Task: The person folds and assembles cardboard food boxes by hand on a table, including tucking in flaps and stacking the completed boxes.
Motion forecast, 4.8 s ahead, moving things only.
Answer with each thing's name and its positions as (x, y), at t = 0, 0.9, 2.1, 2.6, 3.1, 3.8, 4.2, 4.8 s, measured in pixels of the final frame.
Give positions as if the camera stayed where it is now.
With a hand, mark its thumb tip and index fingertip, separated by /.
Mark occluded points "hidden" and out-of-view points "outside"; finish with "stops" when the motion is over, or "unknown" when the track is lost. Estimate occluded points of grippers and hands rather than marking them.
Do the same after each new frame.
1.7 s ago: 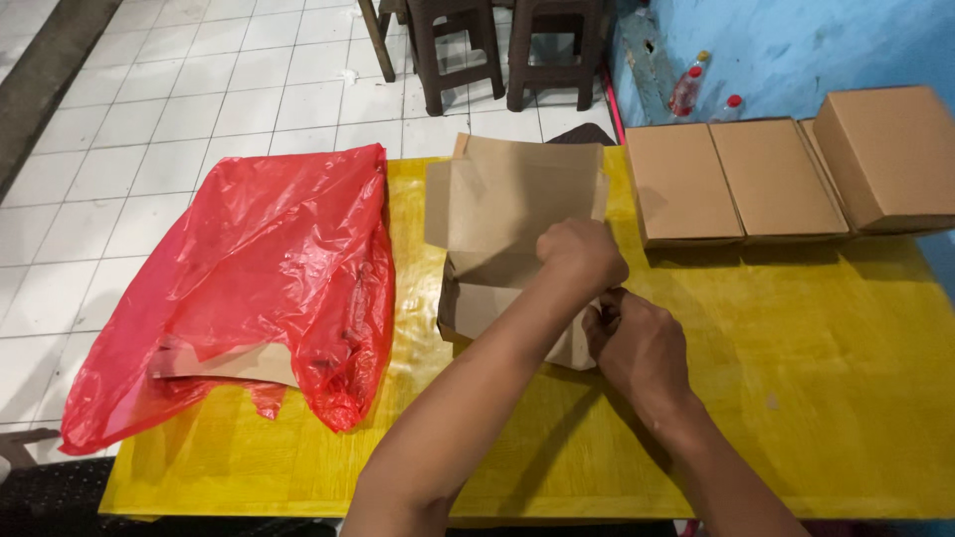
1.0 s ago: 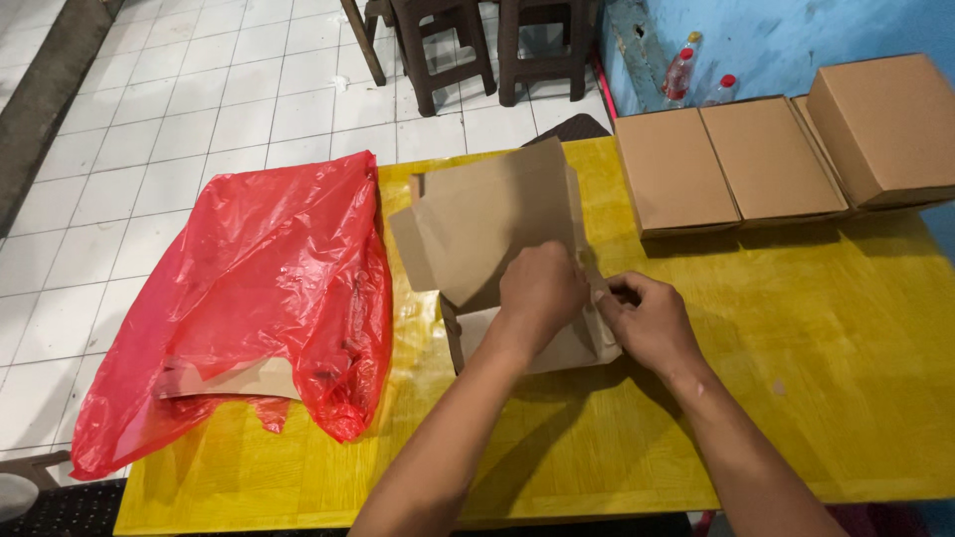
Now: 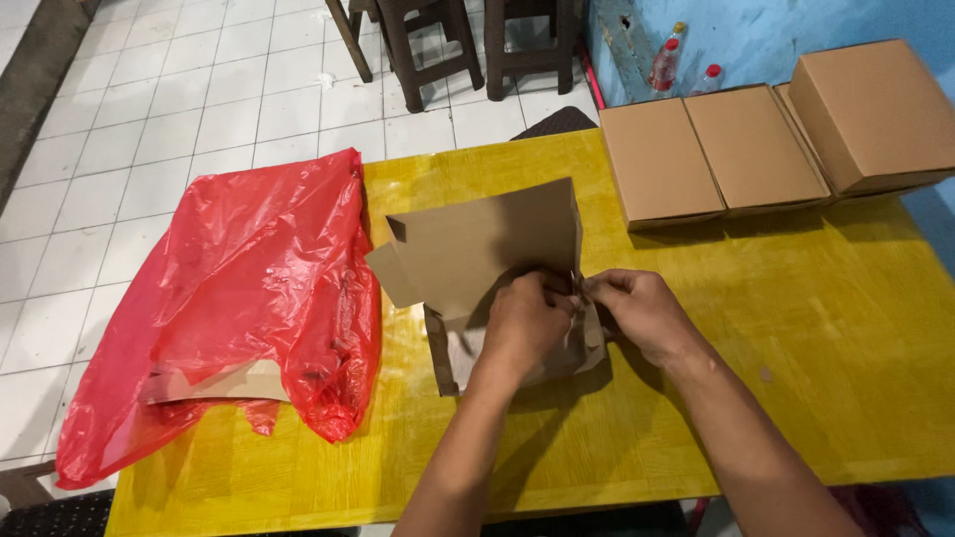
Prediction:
brown cardboard food box with hinged lid: (498, 292) (488, 295) (512, 272) (517, 265) (529, 272) (555, 285) (573, 302) (589, 312)
left hand: (571, 299)/(565, 289) (551, 286)/(553, 277) (594, 276)/(588, 272) (595, 274)/(586, 279) (446, 259)/(380, 237) (465, 269)/(459, 246) (478, 264)/(481, 256) (495, 279)/(492, 268)
right hand: (590, 286)/(579, 292) (588, 285)/(569, 288) (605, 284)/(605, 272) (600, 274)/(612, 280) (601, 277)/(618, 278) (496, 236)/(506, 226) (500, 267)/(513, 269) (510, 283)/(514, 276)

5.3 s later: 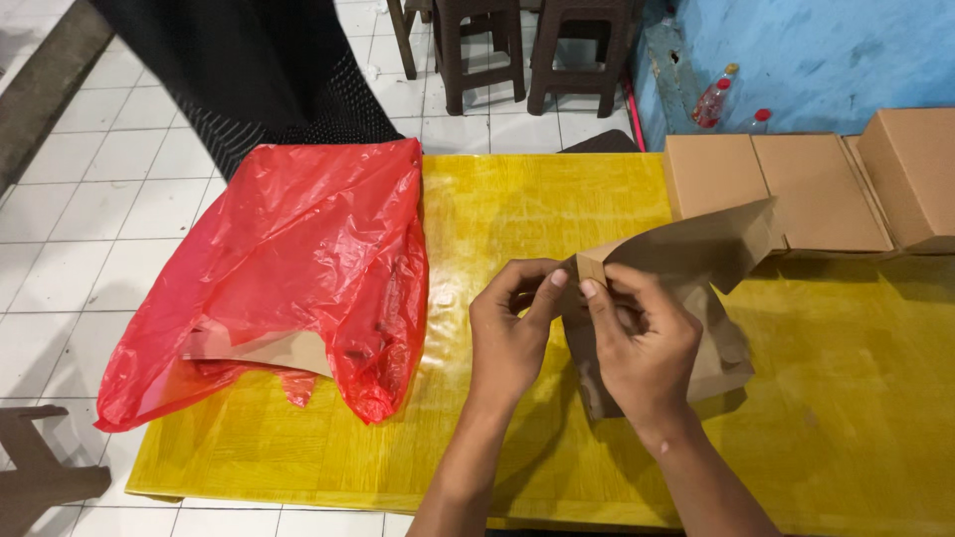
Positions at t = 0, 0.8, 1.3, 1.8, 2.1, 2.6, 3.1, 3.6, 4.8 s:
brown cardboard food box with hinged lid: (664, 310) (661, 319) (655, 319) (649, 327) (649, 328) (655, 325) (663, 328) (662, 326) (658, 323)
left hand: (561, 276)/(562, 271) (562, 282)/(559, 273) (556, 283)/(553, 273) (557, 293)/(556, 282) (558, 296)/(558, 287) (564, 294)/(559, 288) (559, 294)/(556, 298) (558, 295)/(555, 293) (559, 293)/(545, 270)
right hand: (591, 283)/(606, 275) (582, 287)/(593, 288) (576, 295)/(581, 288) (576, 309)/(580, 294) (573, 310)/(581, 296) (582, 302)/(588, 301) (580, 304)/(587, 306) (576, 306)/(586, 307) (575, 277)/(573, 271)

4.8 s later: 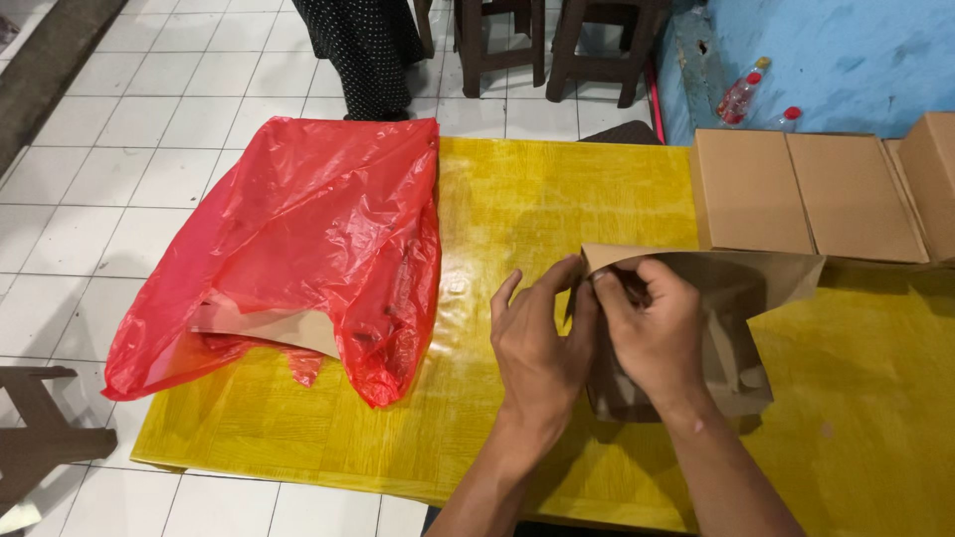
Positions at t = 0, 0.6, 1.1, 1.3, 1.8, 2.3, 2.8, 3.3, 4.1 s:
brown cardboard food box with hinged lid: (686, 325) (673, 327) (665, 329) (656, 334) (654, 336) (648, 337) (589, 310) (581, 302) (567, 290)
left hand: (583, 288)/(572, 262) (563, 283)/(551, 269) (559, 280)/(549, 267) (555, 274)/(547, 263) (556, 275)/(546, 261) (554, 270)/(547, 249) (504, 233)/(490, 222) (503, 222)/(479, 213) (482, 212)/(467, 218)
right hand: (600, 272)/(598, 265) (577, 266)/(588, 268) (576, 266)/(579, 267) (574, 266)/(578, 268) (573, 268)/(577, 266) (579, 270)/(577, 261) (618, 355)/(626, 334) (661, 257)/(664, 243) (664, 258)/(678, 249)

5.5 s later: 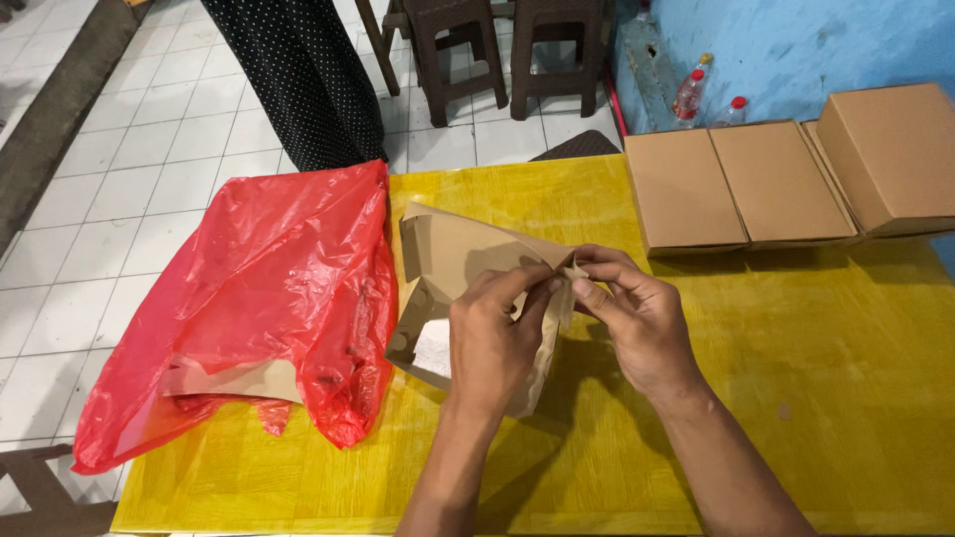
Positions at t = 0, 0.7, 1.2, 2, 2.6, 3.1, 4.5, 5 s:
brown cardboard food box with hinged lid: (480, 310) (504, 326) (515, 322) (550, 319) (550, 332) (541, 330) (540, 321) (536, 321)
left hand: (549, 285)/(549, 266) (560, 281)/(563, 274) (567, 281)/(568, 279) (617, 267)/(613, 255) (610, 266)/(605, 254) (614, 273)/(612, 251) (448, 293)/(424, 250) (462, 276)/(452, 257)
right hand: (582, 285)/(571, 275) (598, 283)/(593, 276) (595, 293)/(593, 281) (625, 268)/(634, 246) (627, 258)/(638, 244) (628, 258)/(639, 242) (626, 256)/(644, 242) (602, 273)/(616, 233)

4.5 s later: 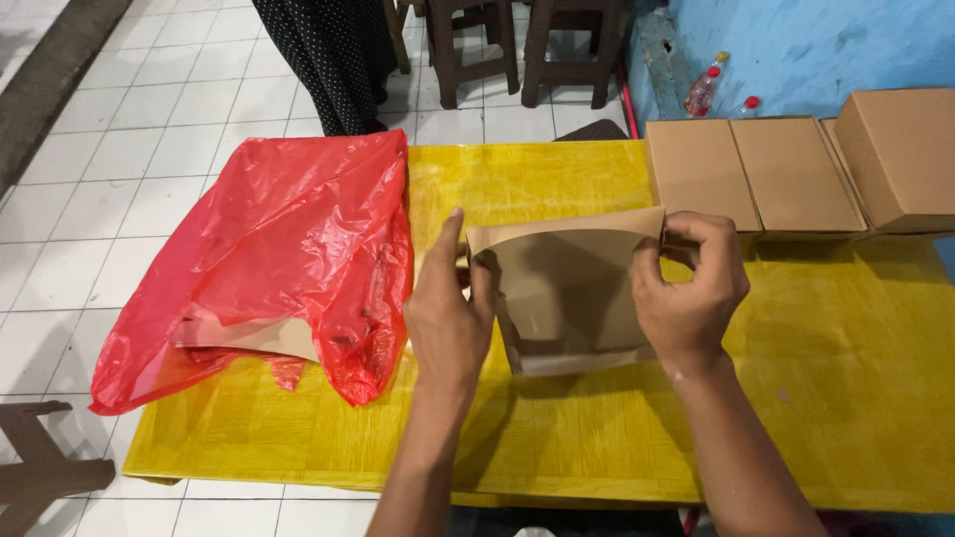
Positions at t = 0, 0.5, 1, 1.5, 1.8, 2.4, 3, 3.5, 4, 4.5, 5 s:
brown cardboard food box with hinged lid: (567, 292) (563, 292) (572, 303) (560, 315) (561, 322) (565, 329) (563, 319) (568, 311) (569, 318) (579, 320) (580, 331)
left hand: (477, 261)/(458, 217) (494, 244)/(483, 227) (516, 265)/(504, 233) (526, 284)/(515, 252) (542, 293)/(530, 265) (532, 284)/(516, 261) (468, 260)/(469, 250) (480, 275)/(475, 261) (503, 357)/(479, 303) (487, 315)/(483, 280) (495, 341)/(484, 321)
right hand: (654, 234)/(675, 220) (631, 248)/(649, 209) (608, 261)/(617, 230) (594, 300)/(591, 259) (596, 294)/(589, 263) (597, 292)/(596, 262) (637, 258)/(641, 223) (669, 247)/(640, 252) (654, 345)/(648, 292) (666, 283)/(658, 271) (664, 331)/(656, 290)

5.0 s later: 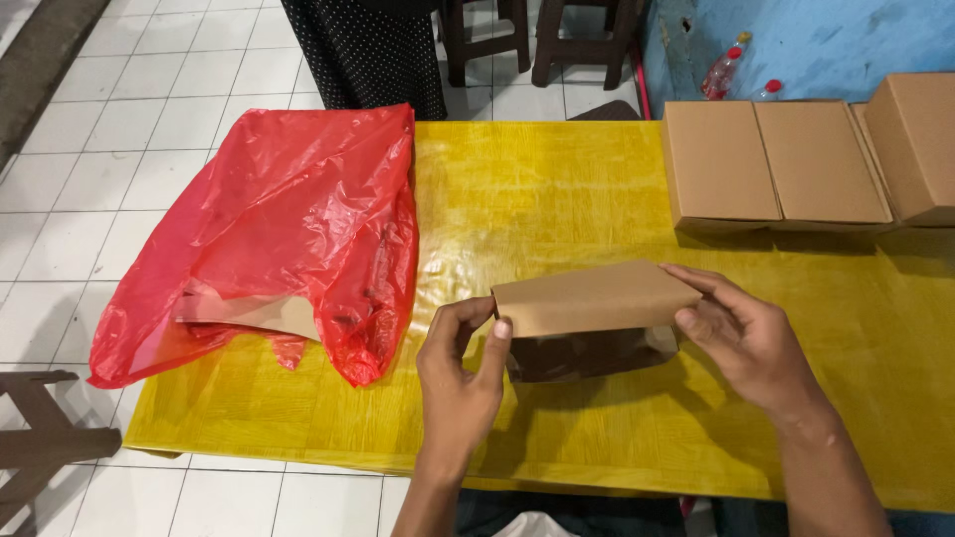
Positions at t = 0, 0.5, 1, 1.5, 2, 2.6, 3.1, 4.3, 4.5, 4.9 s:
brown cardboard food box with hinged lid: (591, 316) (573, 302) (570, 291) (567, 290) (566, 291) (563, 283) (560, 277) (581, 300) (580, 303) (568, 306)
left hand: (503, 324)/(492, 302) (494, 353)/(487, 301) (489, 341)/(489, 306) (508, 348)/(510, 321) (538, 350)/(521, 325) (555, 344)/(547, 330) (551, 341)/(540, 285) (560, 360)/(570, 273) (558, 370)/(570, 273) (566, 372)/(580, 299)
right hand: (679, 318)/(671, 276) (651, 340)/(656, 286) (641, 341)/(652, 289) (636, 340)/(642, 302) (625, 351)/(632, 304) (617, 337)/(615, 311) (608, 333)/(609, 309) (598, 367)/(596, 264) (600, 372)/(591, 273) (602, 373)/(590, 290)

